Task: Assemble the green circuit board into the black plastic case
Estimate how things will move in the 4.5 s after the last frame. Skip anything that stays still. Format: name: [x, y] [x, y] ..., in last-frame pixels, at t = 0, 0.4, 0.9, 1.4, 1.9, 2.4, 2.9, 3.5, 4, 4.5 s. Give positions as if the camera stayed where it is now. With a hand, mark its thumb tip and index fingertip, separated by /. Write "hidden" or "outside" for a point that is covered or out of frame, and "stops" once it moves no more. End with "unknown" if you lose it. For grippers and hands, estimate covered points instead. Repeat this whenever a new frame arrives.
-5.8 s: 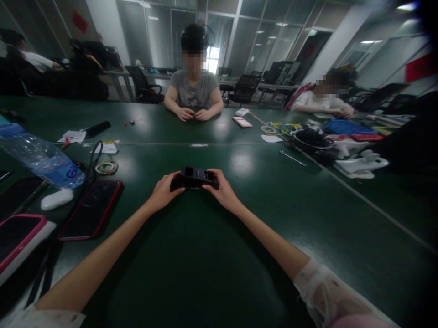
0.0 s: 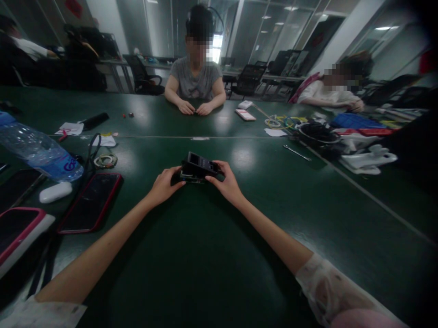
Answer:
black plastic case cover: [203, 167] [214, 160] [222, 165] [221, 165] [221, 165] [221, 165] [217, 161] [202, 167] [199, 170] [197, 174]
right hand: [208, 177]/[213, 163] [216, 170]/[226, 160] [222, 171]/[232, 164] [223, 171]/[237, 160] [223, 172]/[235, 160] [223, 172]/[231, 163] [219, 170]/[228, 160] [209, 177]/[213, 161] [207, 178]/[209, 162] [205, 183]/[206, 164]

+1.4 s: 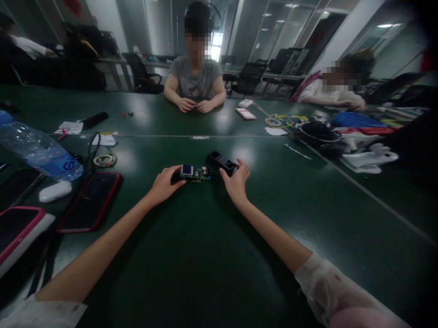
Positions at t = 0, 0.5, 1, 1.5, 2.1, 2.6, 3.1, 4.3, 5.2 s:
black plastic case cover: [222, 164] [222, 164] [221, 164] [217, 160] [202, 166] [199, 169] [198, 173] [201, 170] [219, 156]
right hand: [224, 170]/[237, 159] [223, 171]/[235, 159] [223, 171]/[232, 162] [219, 169]/[228, 159] [209, 176]/[213, 160] [208, 177]/[209, 161] [205, 182]/[206, 163] [206, 181]/[208, 165] [220, 168]/[230, 158]

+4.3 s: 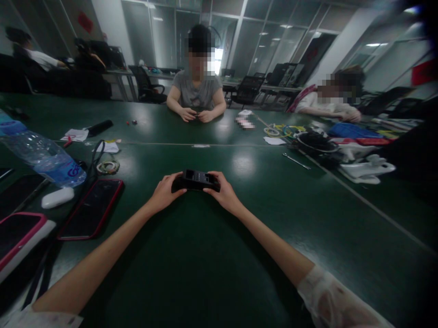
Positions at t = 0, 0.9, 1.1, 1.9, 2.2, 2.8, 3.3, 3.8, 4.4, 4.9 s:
black plastic case cover: [201, 179] [218, 165] [223, 168] [223, 173] [223, 172] [223, 172] [217, 167] [201, 174] [198, 179] [198, 180]
right hand: [206, 189]/[208, 174] [220, 177]/[230, 167] [223, 177]/[234, 169] [222, 177]/[236, 168] [222, 177]/[236, 169] [222, 179]/[233, 171] [221, 176]/[229, 166] [209, 184]/[211, 168] [206, 188]/[205, 171] [204, 191]/[207, 173]

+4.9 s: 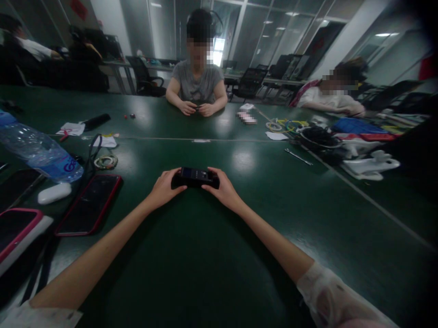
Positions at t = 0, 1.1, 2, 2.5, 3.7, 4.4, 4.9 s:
black plastic case cover: [198, 176] [200, 176] [201, 175] [202, 174] [222, 162] [223, 168] [223, 168]
right hand: [205, 187]/[208, 168] [205, 187]/[208, 171] [205, 185]/[209, 170] [206, 184]/[210, 169] [223, 172]/[235, 164] stops

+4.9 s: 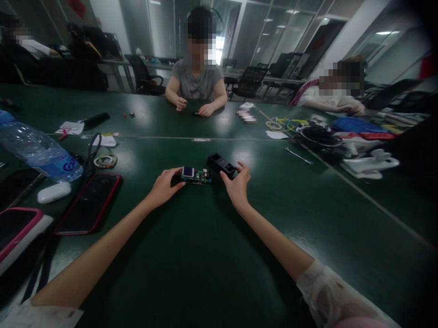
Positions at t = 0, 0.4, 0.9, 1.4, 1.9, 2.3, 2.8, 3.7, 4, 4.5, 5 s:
black plastic case cover: [223, 167] [223, 166] [222, 166] [219, 160] [203, 168] [201, 171] stops
right hand: [224, 173]/[238, 162] [224, 174]/[234, 164] [223, 175]/[233, 165] [220, 171]/[230, 160] [210, 179]/[215, 162] [209, 181]/[211, 164] [207, 182]/[210, 164] [206, 185]/[209, 169] stops

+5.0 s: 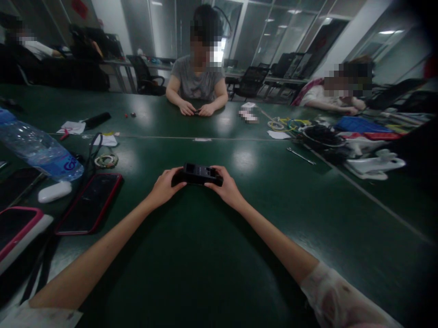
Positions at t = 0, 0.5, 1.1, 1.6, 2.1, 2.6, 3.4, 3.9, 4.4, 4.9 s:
black plastic case cover: [203, 173] [203, 173] [223, 162] [223, 168] [224, 167] [225, 166] [202, 172] [200, 176] stops
right hand: [207, 184]/[211, 168] [208, 183]/[212, 166] [223, 172]/[236, 164] [223, 176]/[234, 168] [222, 176]/[235, 166] [225, 173]/[234, 165] [210, 182]/[211, 165] [207, 186]/[211, 166] [207, 186]/[209, 168] [207, 186]/[209, 170]

